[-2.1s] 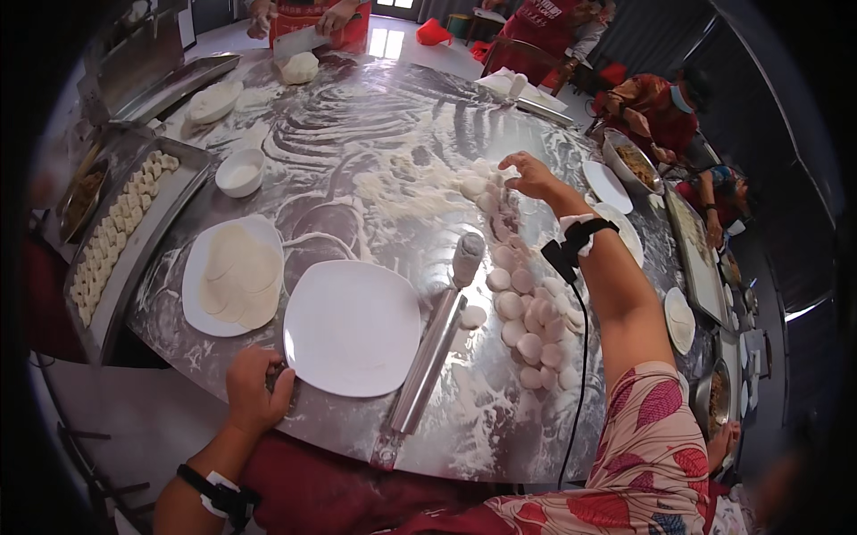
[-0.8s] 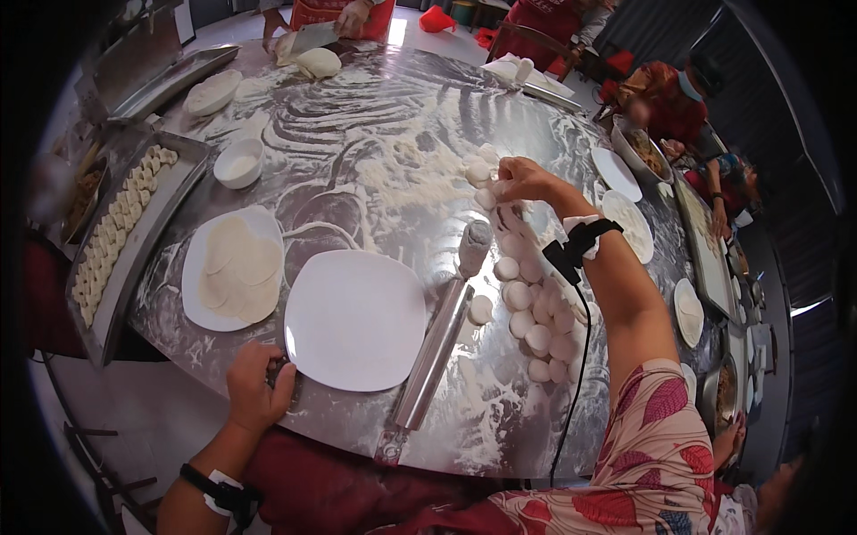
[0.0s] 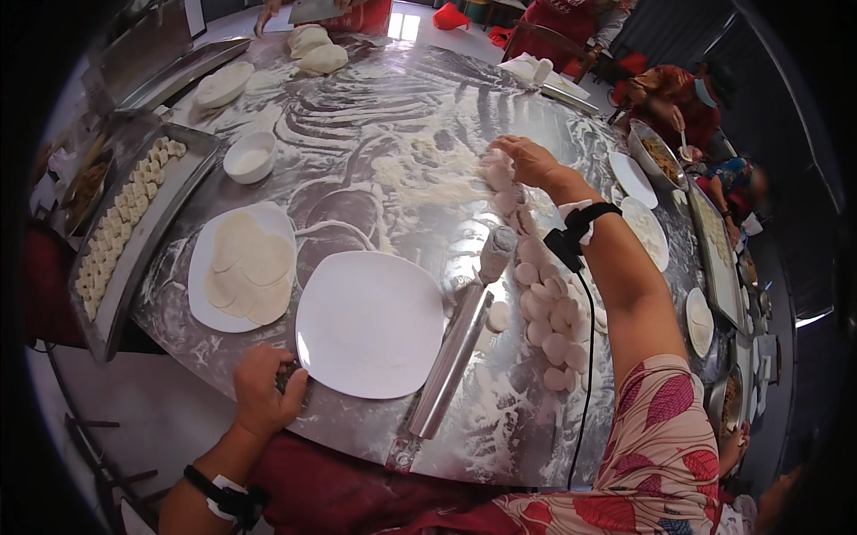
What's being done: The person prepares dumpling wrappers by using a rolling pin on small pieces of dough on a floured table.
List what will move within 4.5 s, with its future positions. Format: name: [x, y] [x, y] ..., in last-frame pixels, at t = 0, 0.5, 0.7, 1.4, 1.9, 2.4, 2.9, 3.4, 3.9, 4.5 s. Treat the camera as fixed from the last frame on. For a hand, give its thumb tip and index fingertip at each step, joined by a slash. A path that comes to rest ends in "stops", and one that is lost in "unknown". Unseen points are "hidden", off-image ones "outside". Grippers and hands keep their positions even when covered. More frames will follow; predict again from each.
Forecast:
handful of small dough pieces: [498, 170] [492, 175] [490, 180] [490, 185] [495, 182] [477, 214] [485, 216] [568, 244] [563, 264] [520, 290]
left hand: [301, 374]/[288, 363] [300, 373]/[288, 362] [301, 374]/[288, 363] [300, 370]/[288, 361] [298, 367]/[288, 360] [298, 362]/[286, 357] [294, 361]/[283, 355] [294, 355]/[285, 353] stops
right hand: [512, 163]/[492, 147] [489, 165]/[484, 152] [484, 180]/[485, 163] [487, 199]/[489, 177] [491, 202]/[491, 183] [494, 244]/[476, 212] [495, 238]/[468, 205] [562, 253]/[557, 220] [554, 267]/[556, 248] [509, 295]/[504, 272]

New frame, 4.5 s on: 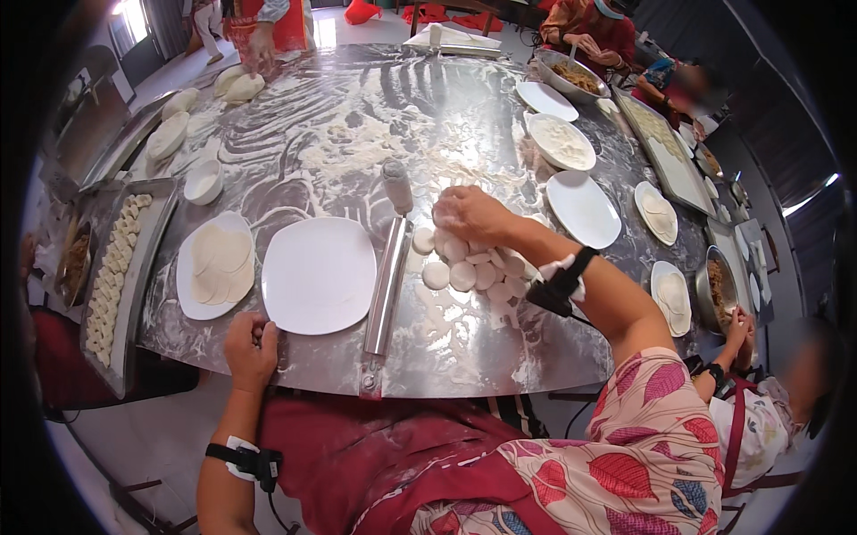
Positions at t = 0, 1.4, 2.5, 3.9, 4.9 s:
left hand: [268, 324]/[262, 326] [272, 332]/[264, 329] [276, 332]/[266, 328] [268, 318]/[261, 323] outside
right hand: [440, 227]/[433, 211] [493, 179]/[520, 162] [461, 185]/[476, 175] unknown

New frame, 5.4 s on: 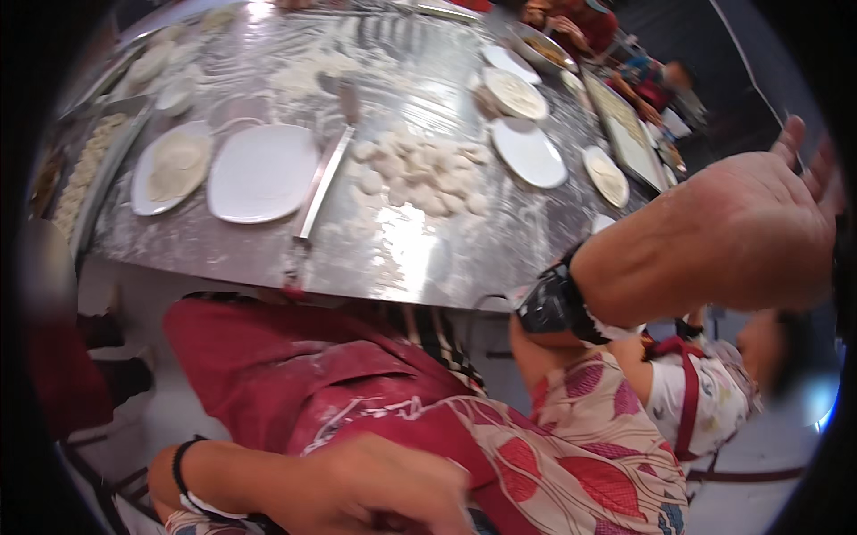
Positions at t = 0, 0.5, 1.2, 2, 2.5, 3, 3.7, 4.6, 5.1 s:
steel rolling pin with upright handle: [325, 182] [325, 182] [325, 182] [325, 182] [325, 182] [325, 182] [325, 182] [325, 182] [343, 162]
left hand: outside [282, 357]/[306, 359] [248, 340]/[287, 354] [175, 328]/[212, 344] [188, 326]/[219, 340] [184, 324]/[201, 328] outside [270, 202]/[250, 184] [326, 199]/[319, 159]
right hand: [793, 149]/[804, 131] [797, 249]/[819, 225] [763, 245]/[792, 221] [496, 315]/[511, 290] [401, 363]/[403, 311] [492, 217]/[508, 170] [525, 251]/[537, 230] [515, 269]/[524, 250] [514, 271]/[522, 252]

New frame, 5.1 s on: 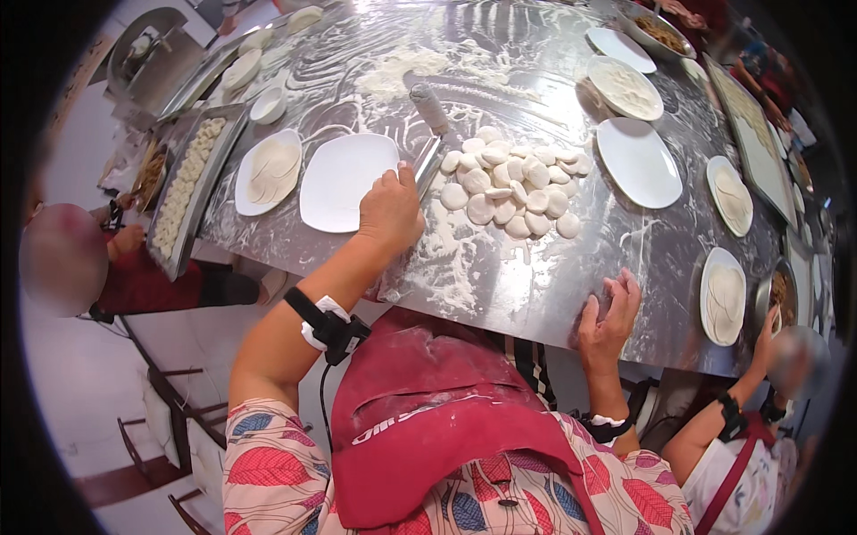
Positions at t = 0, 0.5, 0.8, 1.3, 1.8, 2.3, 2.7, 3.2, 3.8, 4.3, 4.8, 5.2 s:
steel rolling pin with upright handle: [422, 174] [490, 262] [475, 284] [464, 295] stops
left hand: [412, 208]/[402, 169] [458, 262]/[471, 242] [462, 284]/[472, 265] [448, 213]/[440, 192] [319, 393]/[321, 394] [320, 364]/[325, 367] [316, 359]/[323, 361] [295, 399]/[305, 403] [301, 431]/[314, 440] [310, 388]/[318, 405] [347, 358]/[364, 362] [458, 198]/[447, 182]
right hand: [599, 301]/[610, 283] [596, 301]/[631, 282] [550, 276]/[576, 249] [555, 270]/[569, 267] [544, 278]/[558, 277] [555, 280]/[566, 278] [555, 282]/[569, 275] [559, 291]/[571, 283] [556, 258]/[574, 246] [557, 279]/[578, 268] [563, 272]/[577, 265] [560, 258]/[566, 261]

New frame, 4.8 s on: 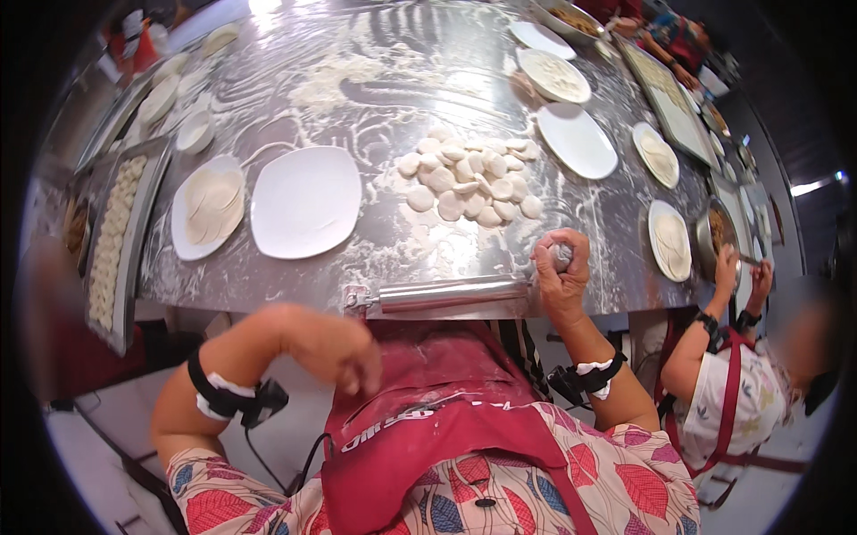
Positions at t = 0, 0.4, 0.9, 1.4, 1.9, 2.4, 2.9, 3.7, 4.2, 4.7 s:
steel rolling pin with upright handle: [457, 292] [452, 287] [455, 291] [452, 272] [453, 265] [451, 262] [457, 264] [458, 277] [463, 270] [463, 268]
small round dough piece: [420, 199] [418, 198] [449, 251] [457, 248] [465, 244] [470, 236] [473, 241] [478, 249] [481, 244] [481, 242]
left hand: [355, 391]/[372, 390] [417, 200]/[400, 186] [448, 239]/[443, 232] [455, 239]/[450, 234] [462, 236]/[454, 233] [464, 235]/[455, 233] [462, 232]/[454, 230] [466, 239]/[456, 241] stops
right hand: [538, 246]/[551, 237] [536, 234]/[542, 235] [534, 231]/[543, 235] [511, 194]/[522, 199] [512, 192]/[521, 193] [510, 192]/[520, 191] [512, 196]/[523, 197] [523, 209]/[535, 209] [520, 203]/[534, 201] [520, 201]/[532, 200]

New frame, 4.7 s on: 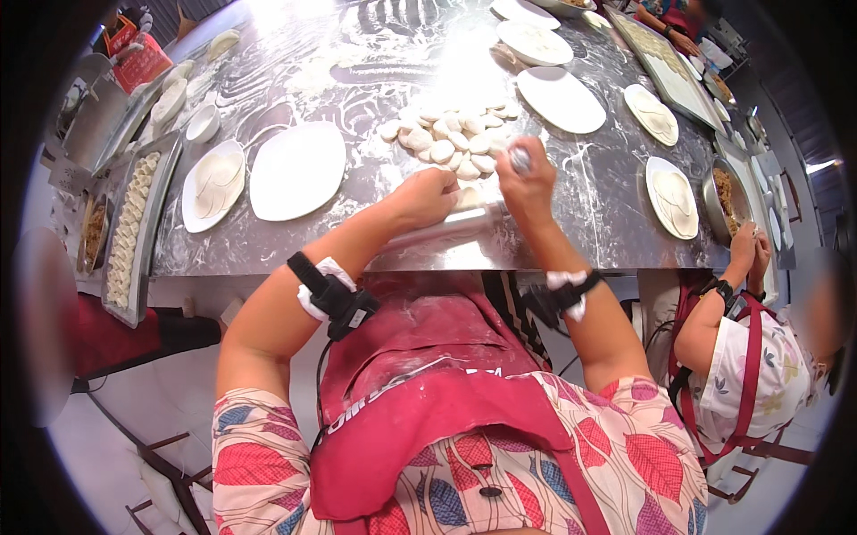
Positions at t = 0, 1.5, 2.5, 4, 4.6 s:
steel rolling pin with upright handle: [447, 223] [436, 249] [444, 244] [447, 237] [441, 218]
small round dough piece: [467, 199] [309, 170] stops
small round dough piece: [467, 170] [438, 176] [449, 213] [464, 212] [462, 190]
left hand: [455, 196]/[448, 197] [432, 176]/[415, 171] [443, 199]/[437, 199] [448, 207]/[444, 207] [456, 192]/[448, 194]
right hand: [500, 155]/[513, 152] [518, 197]/[530, 193] [510, 180]/[519, 180] [505, 177]/[520, 175] [492, 139]/[507, 136]

